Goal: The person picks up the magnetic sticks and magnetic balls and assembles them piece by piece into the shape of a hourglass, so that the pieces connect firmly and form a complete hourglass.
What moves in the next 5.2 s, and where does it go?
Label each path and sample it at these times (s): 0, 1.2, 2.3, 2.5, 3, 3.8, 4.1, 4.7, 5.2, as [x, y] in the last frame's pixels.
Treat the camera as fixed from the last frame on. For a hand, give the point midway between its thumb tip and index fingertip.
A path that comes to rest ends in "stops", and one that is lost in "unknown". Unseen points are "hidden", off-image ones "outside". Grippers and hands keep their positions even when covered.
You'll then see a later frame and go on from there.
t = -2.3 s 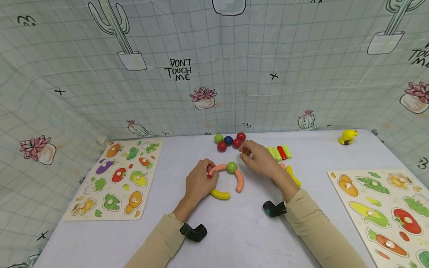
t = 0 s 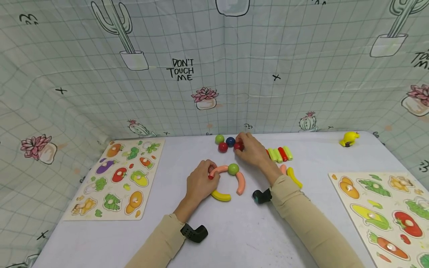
red magnetic ball: [238, 147] [240, 151] [242, 163] [243, 167] [242, 178] [239, 182] [238, 183] stops
yellow curved magnetic stick: [221, 197] [221, 197] [221, 197] [221, 197] [221, 197] [227, 190] [226, 186] stops
pink curved magnetic stick: [220, 169] [220, 169] [220, 169] [224, 167] [231, 164] [229, 164] stops
red magnetic ball: [211, 176] [211, 176] [211, 176] [215, 172] [220, 170] hidden hidden hidden hidden
left hand: [218, 170] [218, 170] [219, 170] [223, 167] [231, 165] [233, 191] [232, 187] stops
right hand: [238, 146] [240, 150] [242, 162] [242, 166] [242, 177] [240, 182] [239, 184] [245, 185] [246, 184]

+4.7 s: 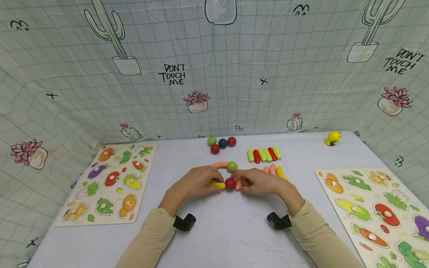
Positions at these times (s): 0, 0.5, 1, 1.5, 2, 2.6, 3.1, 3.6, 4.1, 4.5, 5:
left hand: [223, 187] [223, 189] [224, 190] [224, 191] [226, 192] [223, 171] [223, 172] [218, 167] [219, 169] [219, 172] [219, 175]
right hand: [237, 185] [238, 183] [237, 183] [239, 178] [255, 157] [268, 150] [274, 148] [276, 152] [278, 153] stops

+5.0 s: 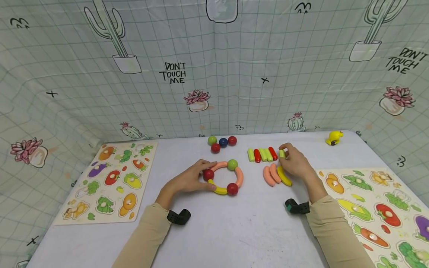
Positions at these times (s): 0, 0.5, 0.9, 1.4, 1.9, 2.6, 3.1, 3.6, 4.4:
light green short magnetic stick: [282, 154] [281, 153] [279, 150] [271, 151] [261, 155] [247, 162] [242, 167] [237, 173] [234, 178]
right hand: [280, 154] [281, 152] [278, 149] [270, 148] [260, 153] [247, 160] [243, 165] [238, 171] [236, 177]

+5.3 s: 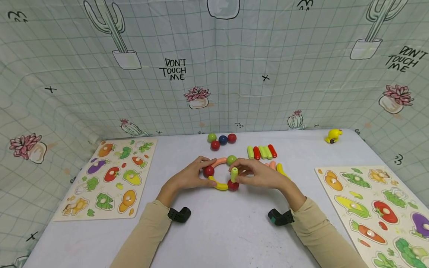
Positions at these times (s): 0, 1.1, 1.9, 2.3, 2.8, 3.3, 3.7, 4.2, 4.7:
red magnetic ball: [233, 186] [234, 188] [234, 188] [234, 186] [234, 187] [237, 181] [236, 177] [234, 175] [233, 171]
light green short magnetic stick: [234, 175] [235, 177] [234, 177] [235, 176] [235, 176] [237, 171] [234, 168] [233, 166] [231, 163]
green magnetic ball: [231, 160] [230, 163] [228, 163] [221, 164] [223, 165] [220, 163] [215, 164] hidden hidden
yellow curved magnetic stick: [218, 185] [218, 189] [218, 190] [219, 193] [219, 192] [226, 192] [227, 190] [227, 190] [232, 186]
pink curved magnetic stick: [219, 162] [217, 164] [216, 165] [209, 169] [207, 174] [206, 179] [204, 181] [203, 182] [205, 186]
pink curved magnetic stick: hidden [240, 172] [239, 172] [231, 168] [232, 167] [229, 166] [226, 165] [224, 165] [222, 165]
red magnetic ball: [208, 171] [208, 176] [207, 177] [205, 183] [206, 182] [209, 187] [210, 190] [211, 191] [217, 192]
left hand: [219, 171] [217, 165] [224, 163] [217, 163] [234, 166] [229, 166] [223, 165] [229, 164] [228, 167]
right hand: [234, 175] [252, 157] [260, 153] [260, 153] [260, 153] [263, 152] [266, 150] [270, 147] [270, 150]

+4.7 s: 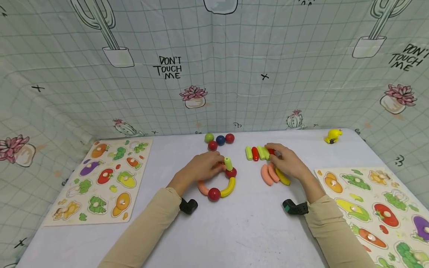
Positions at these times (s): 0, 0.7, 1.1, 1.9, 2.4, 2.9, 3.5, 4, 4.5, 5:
red magnetic ball: [231, 173] [225, 168] [223, 166] [221, 162] stops
light green short magnetic stick: [229, 164] [222, 161] [222, 159] [219, 155] stops
red short magnetic stick: [271, 152] [271, 152] [271, 152] [278, 155] [278, 153] [280, 150] [275, 148] [261, 154] [250, 163] [242, 168]
yellow curved magnetic stick: [229, 188] [231, 183] [235, 176] [232, 170] stops
pink curved magnetic stick: [202, 188] [205, 193] [215, 194] [219, 192] stops
pink curved magnetic stick: [220, 166] hidden hidden [210, 166] stops
red magnetic ball: [214, 194] [221, 194] [232, 190] [234, 184] stops
left hand: [226, 168] [221, 167] [220, 166] [217, 163] stops
right hand: [269, 151] [270, 149] [270, 151] [275, 152] [274, 152] [278, 148] [273, 145] [259, 153] [248, 161] [241, 167]

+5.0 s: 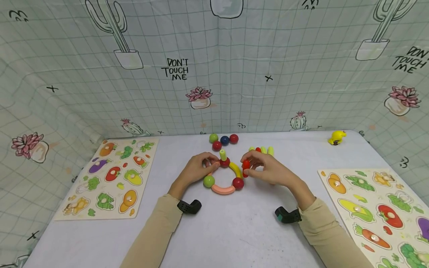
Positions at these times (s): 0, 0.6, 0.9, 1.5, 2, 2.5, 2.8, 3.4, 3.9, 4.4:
red magnetic ball: [225, 162] [225, 162] [225, 162] [225, 164] [222, 167] [221, 166] [219, 167] [215, 171] stops
light green short magnetic stick: [223, 155] [223, 155] [223, 155] [223, 158] [221, 159] [219, 158] [217, 159] [213, 164] stops
red short magnetic stick: [246, 167] [241, 170] [240, 172] [242, 172] [242, 170] [245, 168] [245, 165] [241, 161] stops
green magnetic ball: [209, 181] [209, 181] [209, 181] [211, 186] [215, 191] [218, 191] [224, 193] [230, 194] stops
yellow curved magnetic stick: [237, 169] [237, 169] [237, 169] [233, 167] [232, 169] [232, 167] [232, 166] [228, 167] stops
pink curved magnetic stick: [223, 191] [223, 191] [223, 191] [227, 194] [232, 195] [235, 193] [239, 190] [243, 187] stops
pink curved magnetic stick: [214, 165] [214, 165] [214, 165] [213, 175] [211, 179] [212, 180] [213, 182] [216, 187] stops
red magnetic ball: [238, 183] [238, 183] [238, 183] [241, 185] [243, 183] [244, 179] [245, 175] [242, 171] stops
left hand: [220, 163] [221, 163] [220, 163] [224, 164] [223, 165] [224, 164] [223, 167] [223, 171] [223, 162] [230, 164]
right hand: [245, 167] [240, 171] [238, 173] [239, 177] [242, 178] [245, 175] [246, 169] [267, 154] [272, 150] [273, 152]

